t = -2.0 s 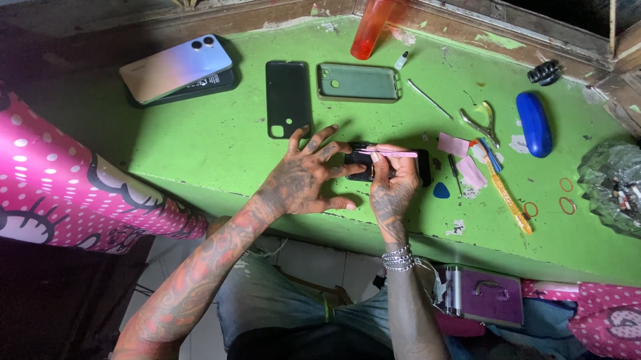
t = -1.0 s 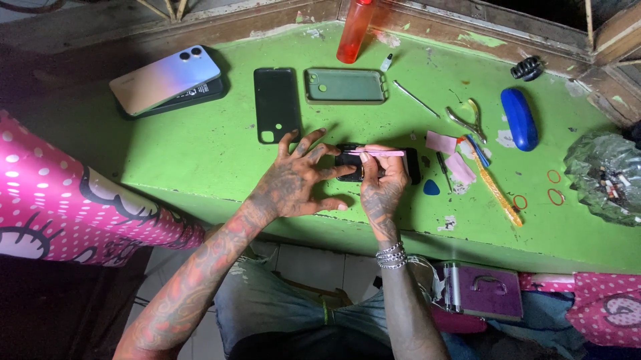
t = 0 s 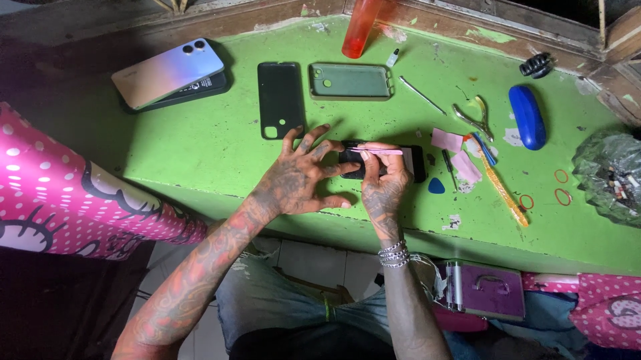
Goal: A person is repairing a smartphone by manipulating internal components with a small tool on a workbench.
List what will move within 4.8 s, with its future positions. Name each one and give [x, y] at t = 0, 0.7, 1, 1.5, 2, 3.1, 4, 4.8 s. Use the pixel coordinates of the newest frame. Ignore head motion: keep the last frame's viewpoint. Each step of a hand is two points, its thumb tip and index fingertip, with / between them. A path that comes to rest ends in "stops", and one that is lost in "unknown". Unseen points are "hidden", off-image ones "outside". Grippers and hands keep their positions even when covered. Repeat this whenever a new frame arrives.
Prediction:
pink tweezers: [376, 151] [374, 151] [372, 152] [372, 152] [366, 160] [365, 164] [445, 129] [389, 115]
right hand: [361, 148]/[363, 144] [360, 149]/[361, 144] [359, 149]/[360, 144] [359, 149]/[360, 144] [356, 155]/[356, 153] [356, 163]/[356, 158] [427, 131]/[431, 121] [402, 122]/[389, 116]

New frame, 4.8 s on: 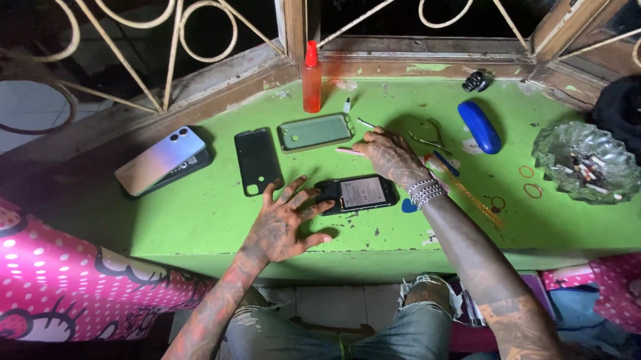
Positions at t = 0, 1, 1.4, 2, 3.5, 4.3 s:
small black screwdriver: [437, 174] [369, 171] [338, 170] [334, 174] stops
right hand: [368, 156]/[356, 153] [412, 170]/[410, 165] [338, 165]/[342, 148] [335, 167]/[344, 153] [328, 169]/[337, 156] [333, 169]/[342, 157]

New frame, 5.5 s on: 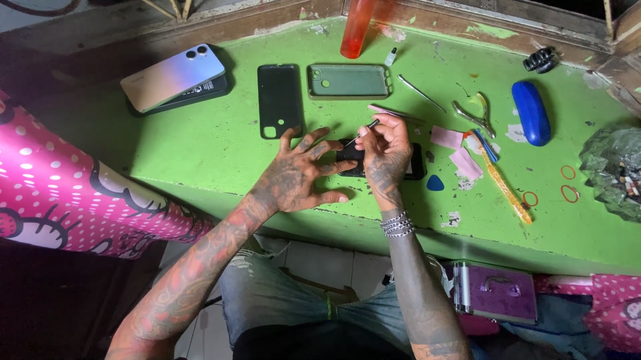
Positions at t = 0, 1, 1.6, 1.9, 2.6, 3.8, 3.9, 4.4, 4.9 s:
right hand: [364, 127]/[377, 115] [363, 127]/[377, 116] [354, 130]/[371, 118] [353, 130]/[365, 116] [342, 125]/[341, 113] [345, 127]/[352, 118] [341, 126]/[348, 115] [342, 125]/[346, 116] [343, 128]/[351, 120]

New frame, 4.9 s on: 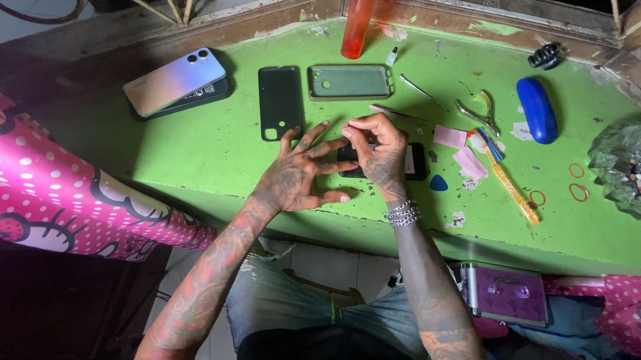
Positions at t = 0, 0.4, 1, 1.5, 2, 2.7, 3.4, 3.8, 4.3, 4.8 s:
right hand: [343, 128]/[351, 120] [340, 125]/[341, 116] [343, 128]/[347, 121] [337, 131]/[348, 121] [337, 127]/[345, 123] [330, 128]/[339, 124] [335, 130]/[339, 121] [340, 127]/[348, 117] [346, 130]/[344, 118] [347, 129]/[348, 119]

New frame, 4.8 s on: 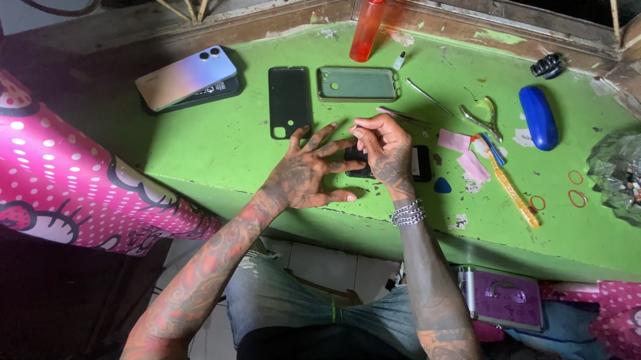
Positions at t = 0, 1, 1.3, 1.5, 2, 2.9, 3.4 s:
small black screwdriver: [358, 135] [379, 131] [402, 144] [405, 145] [405, 147] [370, 128] [363, 129]
left hand: [357, 203]/[363, 166] [357, 204]/[363, 166] [360, 199]/[362, 146] [357, 185]/[355, 137] [358, 181]/[352, 141] [359, 172]/[353, 137] [360, 173]/[352, 135]
right hand: [356, 129]/[357, 119] [386, 122]/[392, 114] [408, 135]/[415, 127] [407, 138]/[415, 129] [406, 139]/[414, 132] [362, 120]/[371, 112] [364, 127]/[363, 121]

